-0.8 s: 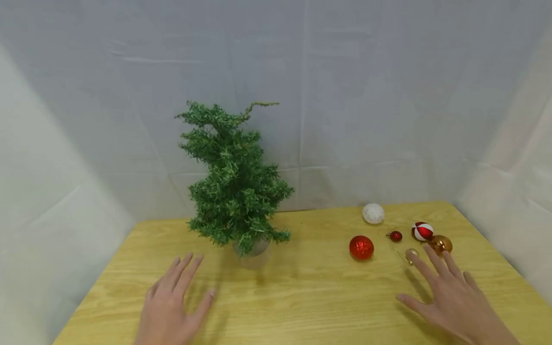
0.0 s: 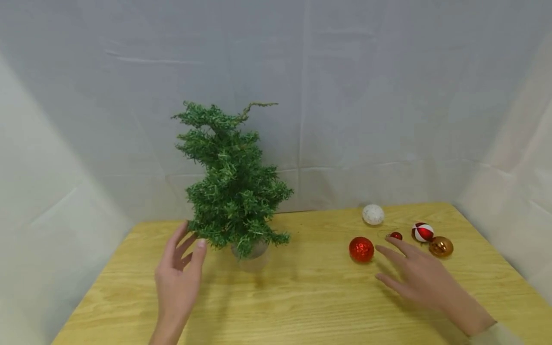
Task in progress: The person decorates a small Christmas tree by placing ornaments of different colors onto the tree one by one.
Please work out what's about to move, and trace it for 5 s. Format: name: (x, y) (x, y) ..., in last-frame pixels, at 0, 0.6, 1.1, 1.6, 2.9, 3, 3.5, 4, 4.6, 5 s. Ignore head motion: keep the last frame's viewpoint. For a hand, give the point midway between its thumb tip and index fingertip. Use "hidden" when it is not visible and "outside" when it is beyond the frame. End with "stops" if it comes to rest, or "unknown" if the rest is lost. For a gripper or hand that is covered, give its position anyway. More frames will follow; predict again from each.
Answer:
large red textured ball ornament: (361, 250) (361, 250) (368, 249) (372, 243) (360, 231) (358, 231) (347, 229) (337, 229) (324, 230) (317, 232)
left hand: (192, 227) (207, 228) (206, 228) (205, 228) (205, 229) (205, 229) (205, 227) (235, 240) (283, 250) (286, 250)
right hand: (365, 258) (347, 251) (352, 249) (356, 245) (354, 233) (351, 232) (343, 230) (333, 229) (323, 229) (315, 231)

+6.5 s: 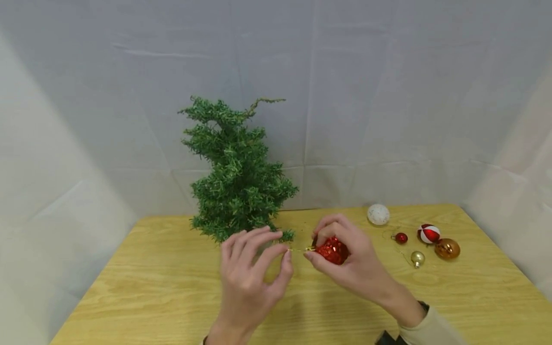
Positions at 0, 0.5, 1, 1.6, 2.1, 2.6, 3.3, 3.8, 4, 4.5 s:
large red textured ball ornament: (332, 249) (328, 250) (288, 269) (261, 282) (251, 271) stops
left hand: (279, 248) (280, 248) (268, 249) (241, 250) (234, 242) (237, 240) (235, 245) (206, 228) (207, 227) (211, 232)
right hand: (304, 248) (294, 249) (287, 246) (258, 253) (250, 241) (250, 237) (251, 250) (299, 235) (326, 224) (392, 206)

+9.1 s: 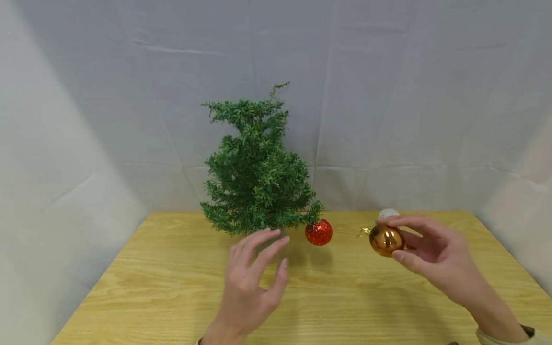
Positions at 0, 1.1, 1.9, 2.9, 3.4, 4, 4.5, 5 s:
shiny copper ball ornament: (386, 239) (353, 248) (350, 251) (347, 253) (352, 256) (355, 261) (351, 258) (309, 266)
left hand: (281, 247) (311, 245) (308, 246) (297, 242) (297, 245) (303, 249) (302, 247) (297, 243)
right hand: (381, 237) (347, 242) (345, 248) (341, 258) (334, 260) (316, 258) (315, 251) (311, 243)

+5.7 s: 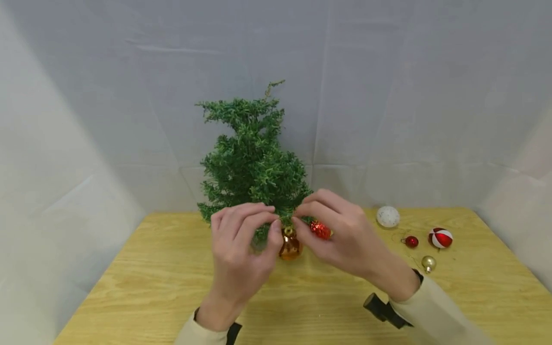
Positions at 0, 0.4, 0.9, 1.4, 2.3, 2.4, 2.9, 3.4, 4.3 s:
shiny copper ball ornament: (288, 244) (277, 228) (276, 210) (280, 207) stops
left hand: (270, 217) (257, 198) (253, 180) (254, 185) (207, 203) (206, 205) (209, 216) (214, 222) (227, 229)
right hand: (286, 219) (272, 200) (267, 181) (266, 187) (315, 191) (330, 189) (380, 190) (384, 202) (371, 216)

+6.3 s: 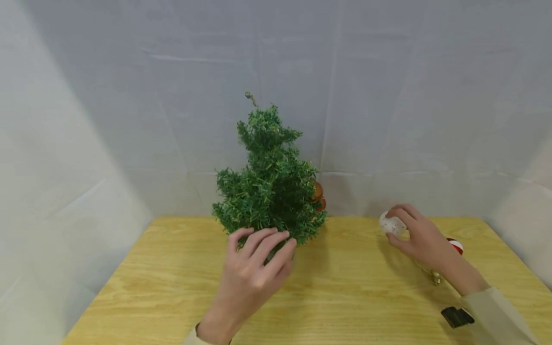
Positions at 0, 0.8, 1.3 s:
white speckled ball ornament: (392, 223) (380, 223) (375, 230)
left hand: (285, 244) (271, 246) (278, 243)
right hand: (376, 226) (370, 229) (368, 236)

